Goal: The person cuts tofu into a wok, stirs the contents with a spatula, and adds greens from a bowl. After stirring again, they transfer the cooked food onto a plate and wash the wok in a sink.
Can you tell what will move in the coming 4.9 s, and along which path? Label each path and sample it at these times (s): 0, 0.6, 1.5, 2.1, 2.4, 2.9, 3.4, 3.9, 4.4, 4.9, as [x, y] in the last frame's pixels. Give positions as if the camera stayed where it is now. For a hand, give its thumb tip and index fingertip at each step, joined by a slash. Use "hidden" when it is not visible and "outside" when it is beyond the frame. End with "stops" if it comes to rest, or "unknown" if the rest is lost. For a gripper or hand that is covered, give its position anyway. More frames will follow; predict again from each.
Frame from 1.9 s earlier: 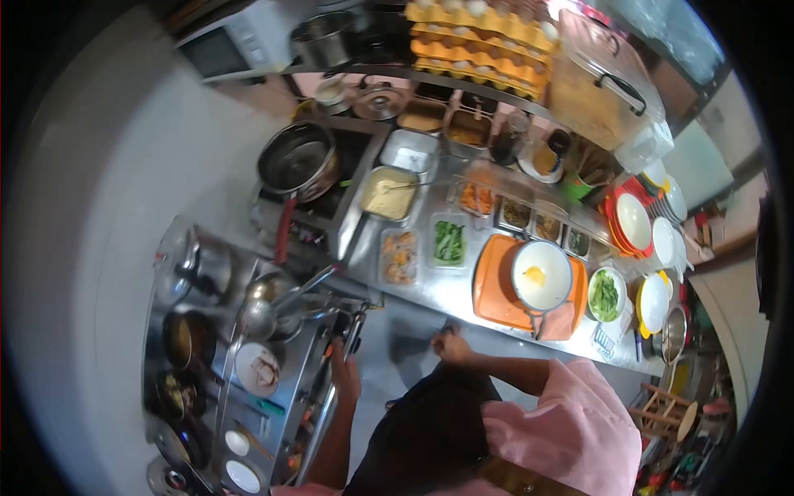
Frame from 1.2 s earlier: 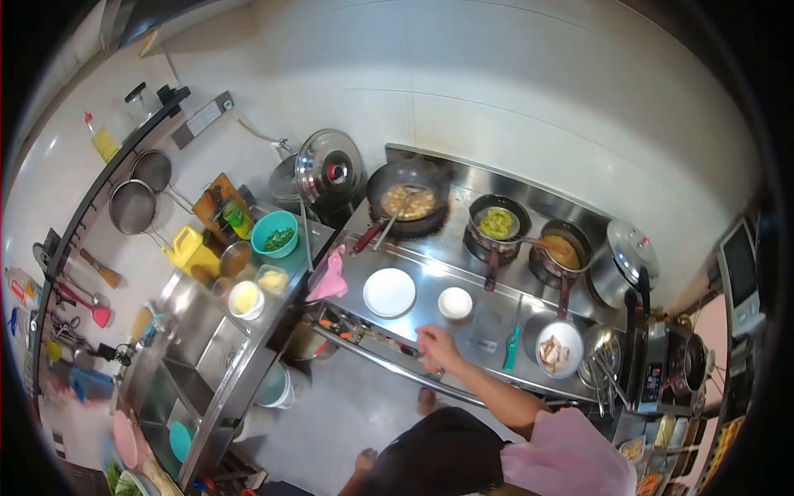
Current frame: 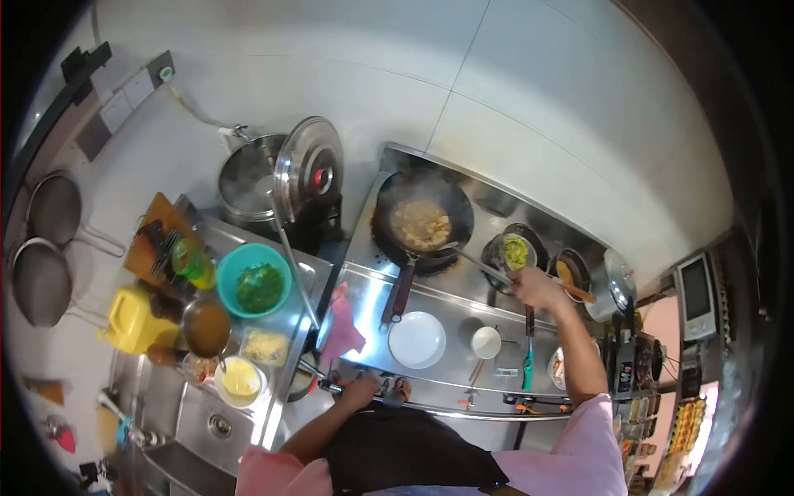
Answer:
long metal spatula: [474, 260] [439, 226] [466, 222] [461, 237] [451, 223] [462, 223] [476, 217] [441, 215] [444, 251] [461, 257]
left hand: [372, 386]/[371, 383] [378, 393]/[379, 389] [374, 398]/[378, 391] [372, 397]/[378, 392] [373, 396]/[379, 392] [373, 395]/[377, 392] [376, 396]/[376, 392] [359, 375]/[360, 367] [274, 293]/[271, 277] [261, 270]/[255, 270]
right hand: [512, 288]/[512, 285] [475, 261]/[474, 259] [499, 242]/[499, 236] [491, 238]/[501, 244] [491, 232]/[493, 238] [493, 231]/[494, 229] [510, 219]/[512, 217] [486, 239]/[477, 229] [495, 289]/[486, 271] [506, 294]/[495, 277]

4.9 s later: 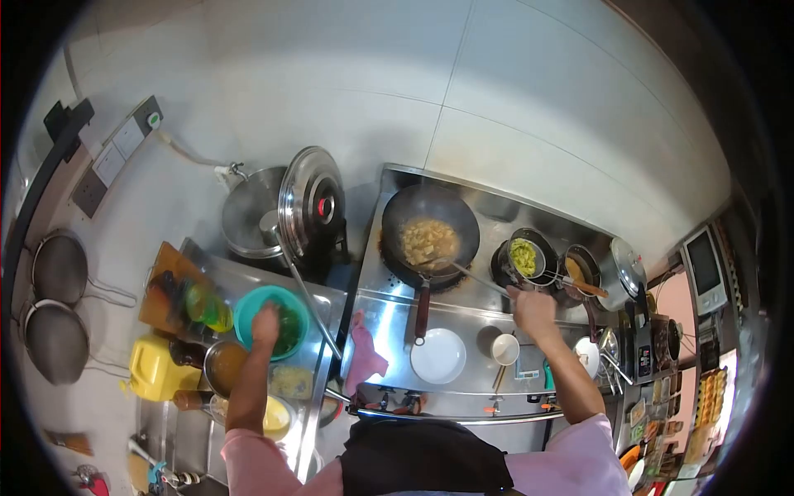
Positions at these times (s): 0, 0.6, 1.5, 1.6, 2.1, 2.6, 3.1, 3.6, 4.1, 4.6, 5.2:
long metal spatula: [474, 277] [471, 264] [484, 264] [490, 262] [487, 244] [492, 249] [483, 246] [475, 236] [479, 222] [472, 245] [470, 248]
handful of chopped greens: [270, 312] [324, 287] [437, 237] [437, 237] [437, 237] hidden hidden hidden hidden hidden hidden
left hand: [277, 308]/[271, 308] [327, 267]/[332, 274] [434, 198]/[433, 195] [433, 196]/[433, 195] [392, 263]/[400, 271] [436, 311]/[428, 311] [435, 313]/[426, 310] [435, 314]/[427, 311] [435, 314]/[427, 313] [437, 310]/[431, 311] [411, 408]/[409, 403]
right hand: [520, 305]/[509, 289] [490, 297]/[488, 291] [504, 292]/[502, 293] [509, 290]/[507, 289] [516, 253]/[515, 255] [528, 238]/[535, 240] [516, 246]/[523, 251] [511, 243]/[512, 242] [511, 230]/[511, 229] [513, 263]/[508, 256] [510, 279]/[502, 266]

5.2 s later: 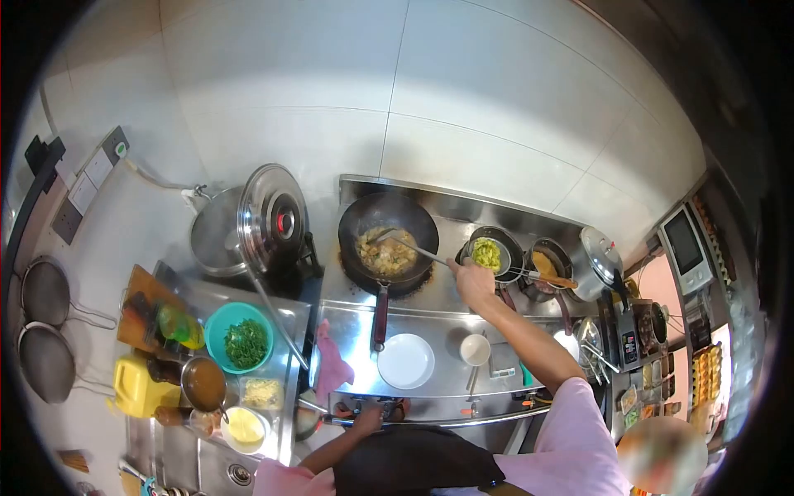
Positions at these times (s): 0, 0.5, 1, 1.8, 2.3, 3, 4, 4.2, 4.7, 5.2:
black wok with red handle: [388, 238] [388, 238] [388, 238] [388, 238] [393, 237] [384, 279] [362, 279] [358, 276] [369, 280] [370, 284]
long metal spatula: [419, 250] [441, 264] [421, 241] [455, 238] [426, 259] [423, 324] [446, 391] [452, 408] [440, 391] [453, 397]
stir-fried tofu: [386, 252] [381, 252] [380, 248] [387, 248] [385, 246] [373, 287] [351, 303] [349, 295] [357, 301] [356, 308]
left hand: [383, 415]/[381, 410] [376, 418]/[378, 413] [375, 420]/[375, 417] [379, 410]/[376, 407] [397, 313]/[393, 320] [361, 381]/[355, 381] [335, 380]/[334, 381] [335, 375]/[330, 377] [342, 382]/[341, 382] [342, 382]/[343, 381]
right hand: [463, 279]/[454, 266] [487, 272]/[481, 269] [453, 267]/[450, 261] [490, 241]/[491, 240] [459, 273]/[456, 271] [454, 353]/[457, 346] [476, 433]/[479, 422] [475, 443]/[477, 434] [476, 410]/[482, 406] [489, 421]/[494, 418]

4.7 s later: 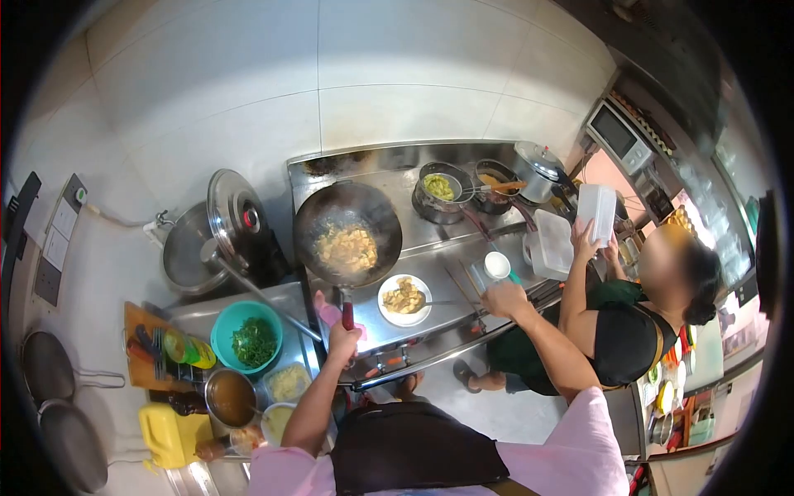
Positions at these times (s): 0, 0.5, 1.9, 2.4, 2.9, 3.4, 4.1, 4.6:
black wok with red handle: [347, 233] [349, 235] [349, 235] [355, 236] [373, 246] [354, 232] stops
long metal spatula: [448, 301] [462, 299] [394, 261] [407, 274] [435, 283] [458, 298] [457, 298] [476, 302]
stir-fried tofu: [346, 248] [350, 251] [346, 248] [352, 251] [372, 258] [405, 281] [402, 300] [402, 300]
left hand: [358, 331]/[357, 332] [359, 330]/[360, 330] [355, 332]/[354, 334] [361, 336]/[358, 337] [368, 345]/[364, 345] [358, 328]/[356, 330] stops
right hand: [487, 304]/[490, 301] [503, 306]/[506, 303] [436, 269]/[433, 263] [444, 292]/[442, 285] [478, 308]/[475, 299] [504, 326]/[501, 318] [497, 298]/[496, 295] [518, 315]/[516, 309]

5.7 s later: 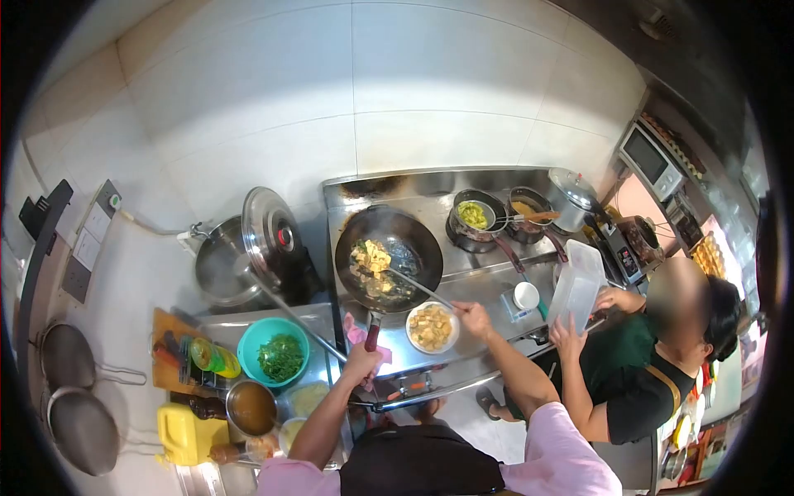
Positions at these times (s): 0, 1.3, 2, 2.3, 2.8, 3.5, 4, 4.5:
black wok with red handle: [388, 258] [387, 258] [387, 259] [388, 259] [391, 259] [391, 258] [404, 263] [402, 269]
long metal spatula: [416, 284] [488, 327] [489, 307] [457, 275] [405, 263] [434, 294] [435, 284] [447, 267]
left hand: [381, 355]/[380, 359] [384, 352]/[384, 355] [385, 352]/[383, 354] [386, 353]/[385, 353] [382, 350]/[380, 352] [386, 353]/[383, 354] [390, 365]/[388, 363] [411, 378]/[404, 374]
right hand: [455, 310]/[454, 303] [530, 339]/[533, 335] [534, 341]/[536, 347] [494, 286]/[496, 284] [448, 280]/[447, 273] [471, 319]/[463, 303] [491, 299]/[478, 286] [500, 298]/[487, 281]

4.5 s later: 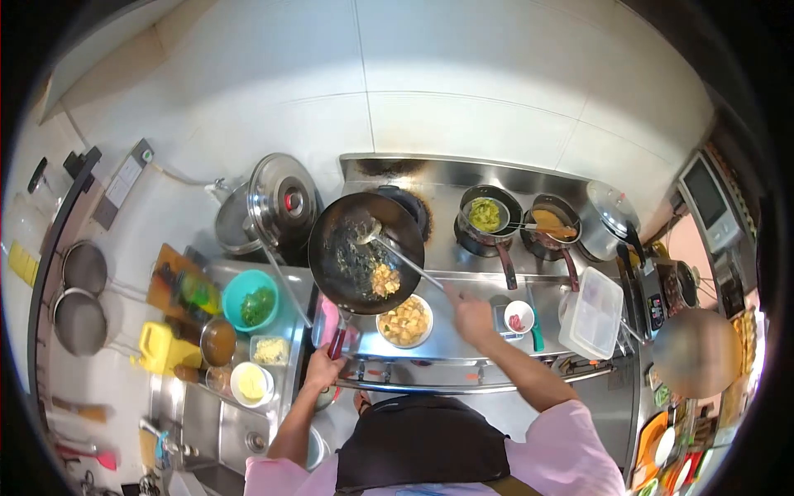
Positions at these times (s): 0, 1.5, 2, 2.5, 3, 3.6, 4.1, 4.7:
black wok with red handle: [366, 252] [380, 280] [381, 279] [332, 284] [266, 320] [232, 378] [209, 473] [212, 450]
long metal spatula: [407, 260] [443, 328] [448, 324] [444, 339] [434, 359] [415, 372] [305, 398] [212, 454]
left hand: [342, 361]/[340, 355] [355, 385]/[347, 380] [350, 386]/[341, 379] [332, 400]/[324, 397] [297, 437]/[292, 437] [286, 487]/[281, 486] outside [250, 478]/[251, 483]
right hand: [460, 311]/[449, 287] [501, 364]/[486, 342] [494, 361]/[487, 342] [484, 384]/[482, 377] [446, 422]/[452, 405] [422, 414]/[424, 402] [336, 455]/[332, 444] [250, 474]/[250, 466]

